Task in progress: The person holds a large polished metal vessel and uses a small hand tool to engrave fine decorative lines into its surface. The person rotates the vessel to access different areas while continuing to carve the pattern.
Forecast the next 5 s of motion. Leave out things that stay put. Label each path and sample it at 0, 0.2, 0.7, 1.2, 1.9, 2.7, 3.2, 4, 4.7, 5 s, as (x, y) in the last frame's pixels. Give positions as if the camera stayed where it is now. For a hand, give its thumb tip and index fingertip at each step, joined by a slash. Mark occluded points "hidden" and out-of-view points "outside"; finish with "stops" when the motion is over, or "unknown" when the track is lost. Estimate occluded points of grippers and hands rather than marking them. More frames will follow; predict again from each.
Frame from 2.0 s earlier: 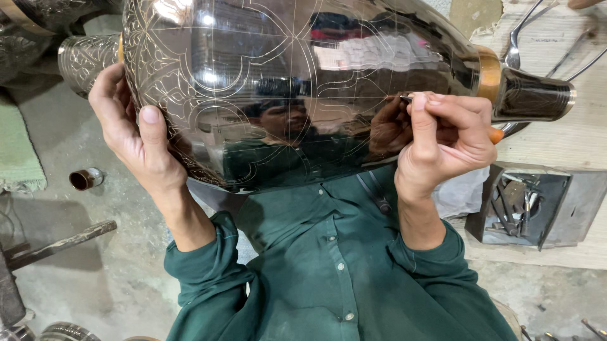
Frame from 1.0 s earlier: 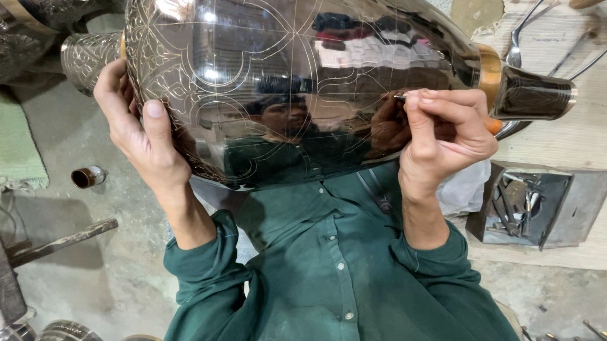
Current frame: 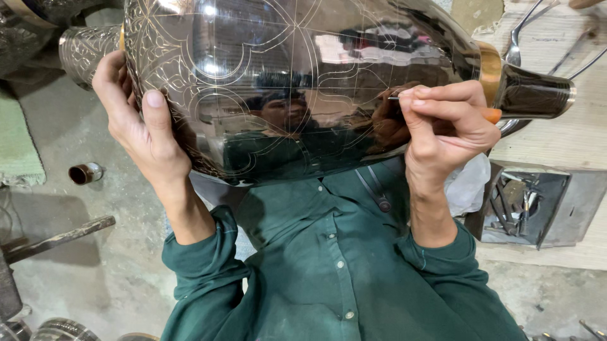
orange-handled engraving tool: (446, 107) (445, 106) (442, 104) (443, 105) (443, 104) (444, 105) (445, 105) (474, 102) hidden hidden
left hand: (151, 90)/(122, 52) (151, 90)/(122, 52) (150, 89)/(121, 53) (151, 89)/(124, 53) (151, 91)/(122, 51) (152, 92)/(125, 55) (151, 91)/(124, 55) (144, 91)/(124, 54) (84, 9)/(53, 13) outside/(78, 29)
right hand: (404, 93)/(417, 103) (403, 94)/(416, 102) (398, 95)/(411, 105) (397, 100)/(410, 111) (397, 101)/(409, 113) (397, 108)/(409, 118) (396, 110)/(409, 119) (427, 105)/(445, 117) outside/(598, 89) outside/(558, 99)

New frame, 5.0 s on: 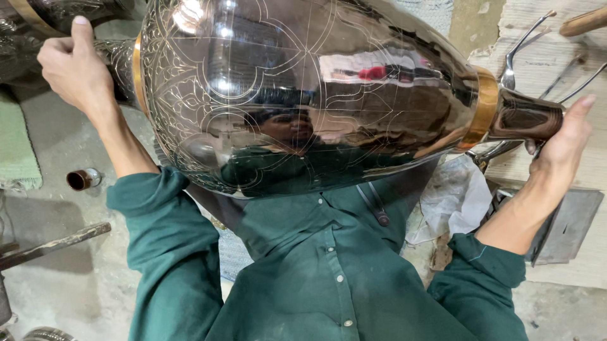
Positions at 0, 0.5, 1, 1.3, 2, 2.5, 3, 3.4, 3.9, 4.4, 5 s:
orange-handled engraving tool: hidden hidden hidden (578, 137) (446, 128) (443, 127) (444, 130) (442, 130) (439, 128) stops
left hand: (76, 5)/(80, 39) (96, 22)/(91, 51) (79, 22)/(89, 53) (93, 50)/(71, 36) (186, 105)/(136, 60) stops
right hand: (596, 92)/(547, 117) (583, 95)/(545, 110) (586, 99)/(542, 102) (557, 122)/(589, 114) (412, 114)/(430, 107) (409, 114)/(423, 116) (409, 114)/(422, 117) (406, 114)/(418, 118) (401, 114)/(412, 122) stops

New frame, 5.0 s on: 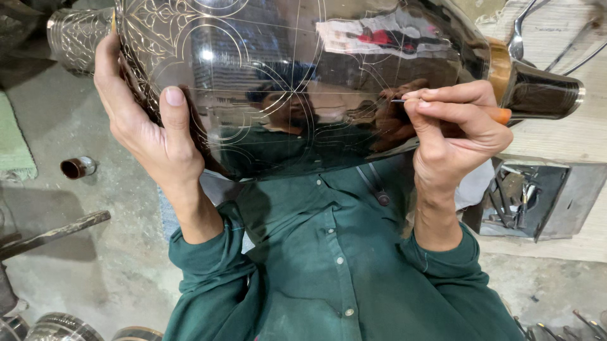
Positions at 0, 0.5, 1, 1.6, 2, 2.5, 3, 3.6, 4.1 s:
right hand: (405, 97)/(420, 104) (402, 101)/(415, 112) (409, 99)/(415, 115) (407, 104)/(413, 116) (408, 106)/(412, 117) (407, 107)/(411, 117) (408, 110)/(410, 119) stops

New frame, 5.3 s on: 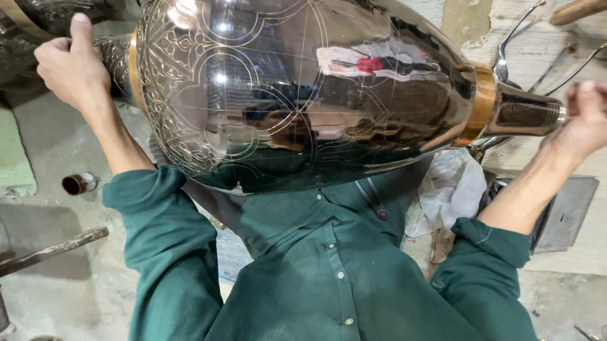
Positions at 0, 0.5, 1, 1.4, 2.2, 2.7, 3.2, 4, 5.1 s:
orange-handled engraving tool: hidden hidden hidden (451, 91) (447, 91) (449, 94) (447, 95) (441, 93) (437, 94)
left hand: (76, 0)/(85, 51) (89, 33)/(94, 70) (75, 47)/(40, 47) (150, 109)/(121, 74) (153, 113)/(131, 79) (154, 114)/(131, 82) (155, 115)/(132, 81) (153, 113)/(130, 79) (155, 116)/(127, 76)
right hand: (594, 66)/(601, 68) outside outside (410, 74)/(425, 77) (407, 76)/(419, 83) (409, 77)/(423, 80) (405, 80)/(420, 82) (398, 84)/(411, 92) (392, 90)/(404, 96)

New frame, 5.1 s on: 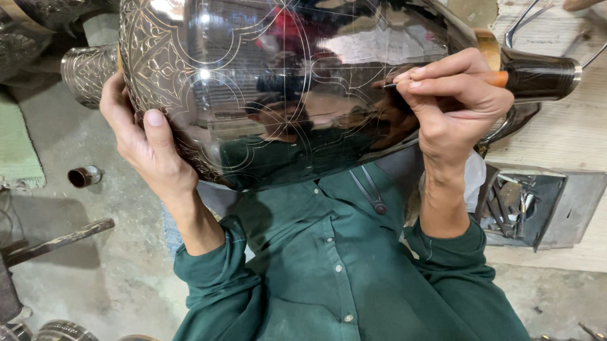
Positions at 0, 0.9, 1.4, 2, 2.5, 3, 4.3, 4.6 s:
large engraved metal vase: (301, 80) (300, 67) (304, 63) (317, 65) (319, 63) (312, 62) (327, 63) (322, 57)
orange-handled engraving tool: (447, 81) (456, 74) (461, 69) (474, 64) (474, 65) (473, 65) hidden hidden
left hand: (151, 112)/(122, 71) (146, 102)/(119, 68) (137, 99)/(106, 68) (141, 100)/(105, 63) (143, 99)/(107, 62) (141, 97)/(104, 61) (78, 20)/(81, 36) (63, 31)/(84, 67)
right hand: (398, 79)/(411, 84) (409, 80)/(418, 87) (411, 80)/(423, 85) (423, 83)/(435, 83) (424, 83)/(436, 83) (418, 86)/(434, 87) outside outside

